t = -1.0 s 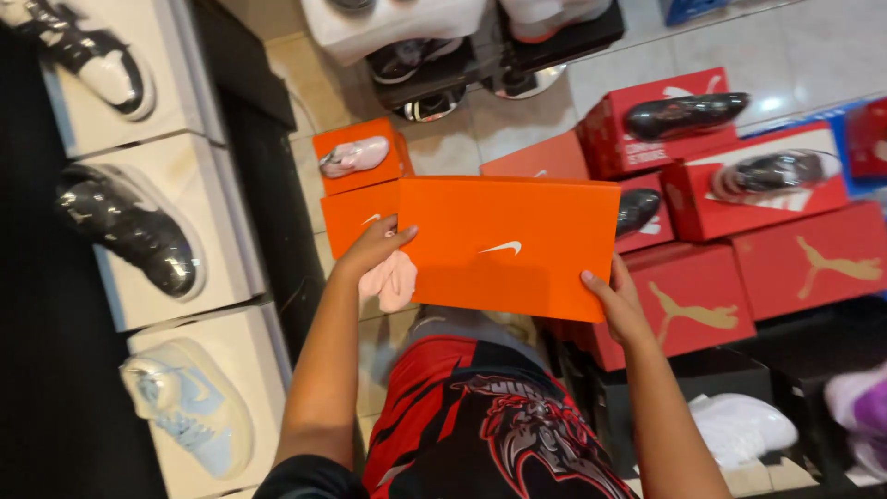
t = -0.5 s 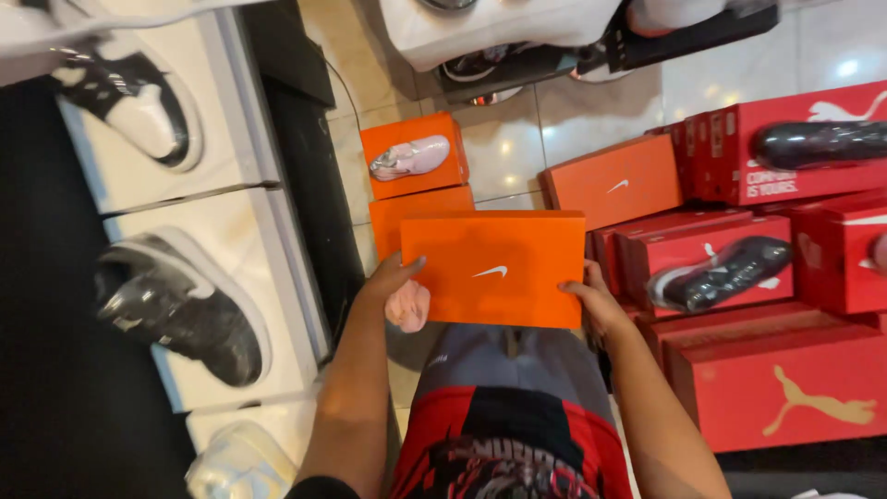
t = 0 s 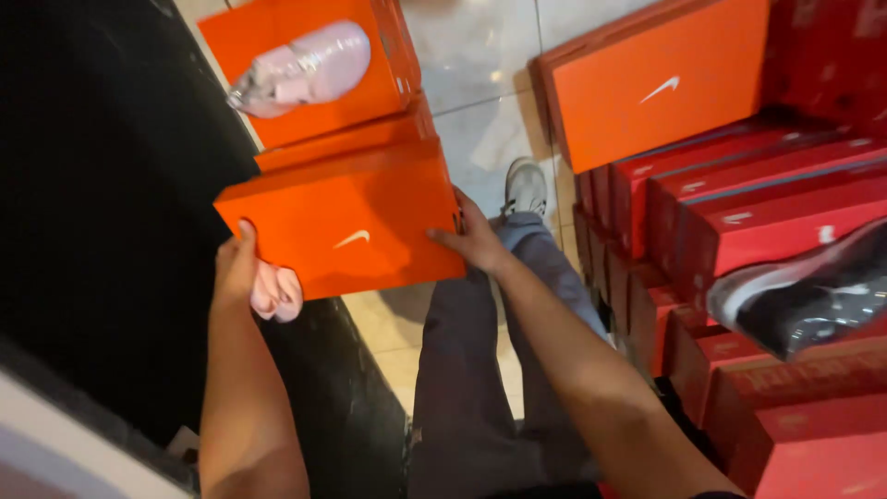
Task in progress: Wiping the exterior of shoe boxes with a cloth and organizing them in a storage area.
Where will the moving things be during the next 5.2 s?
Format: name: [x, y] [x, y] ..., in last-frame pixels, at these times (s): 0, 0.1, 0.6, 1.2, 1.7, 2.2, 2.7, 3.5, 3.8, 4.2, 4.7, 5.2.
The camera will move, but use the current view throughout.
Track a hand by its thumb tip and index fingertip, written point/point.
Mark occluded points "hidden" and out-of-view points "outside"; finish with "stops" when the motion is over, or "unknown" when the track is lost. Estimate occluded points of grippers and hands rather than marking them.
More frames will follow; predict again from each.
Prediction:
orange Nike shoe box: [346, 226] [343, 215] [343, 198] [390, 192] [433, 207] stops
orange Nike shoe box: [658, 86] [658, 86] [658, 86] [658, 86] [658, 86] [605, 119] [587, 117] outside outside outside outside outside
pink cloth: [276, 291] [275, 281] [280, 264] [411, 228] [627, 170] [639, 170] [636, 145] outside outside outside outside outside
left hand: [248, 221]/[259, 238] [248, 211]/[255, 231] [256, 194]/[260, 215] [375, 216]/[396, 207] [581, 120]/[533, 121] [535, 110]/[508, 104] [549, 107]/[536, 99] outside outside outside outside outside
right hand: [410, 233]/[437, 182] [412, 216]/[439, 175] [412, 197]/[431, 163] [466, 239]/[468, 178] [622, 175]/[647, 167] [631, 164]/[666, 160] [666, 133]/[668, 138] outside outside outside outside outside

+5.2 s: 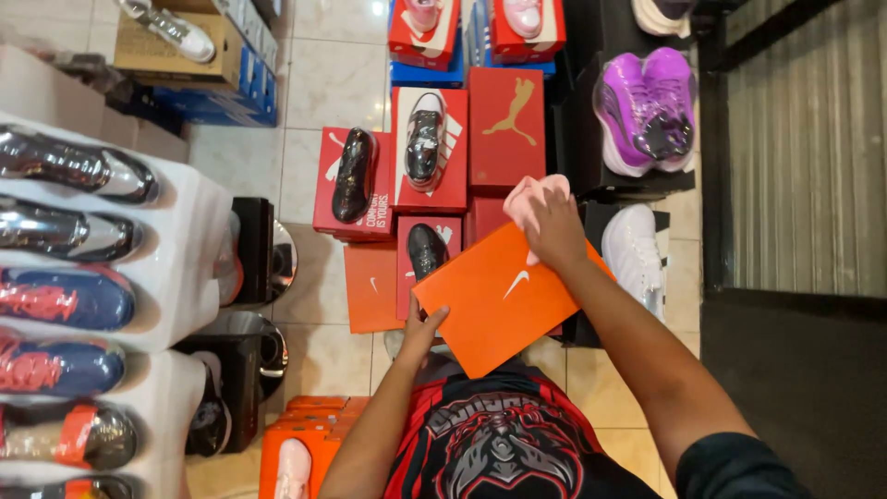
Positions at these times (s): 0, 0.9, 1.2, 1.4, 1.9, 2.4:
orange Nike shoe box: [510, 287] [535, 292] [527, 298] [516, 291] [493, 271] [501, 228]
pink cloth: [532, 202] [438, 269] [555, 186] [510, 221] [555, 201] [560, 276]
left hand: [451, 304]/[415, 288] [475, 327]/[419, 292] [472, 323]/[423, 286] [461, 315]/[424, 290] [435, 298]/[413, 285] [462, 272]/[449, 259]
right hand: [524, 221]/[530, 193] [447, 281]/[443, 267] [557, 201]/[562, 186] [514, 254]/[499, 232] [551, 200]/[552, 199] [536, 292]/[541, 281]

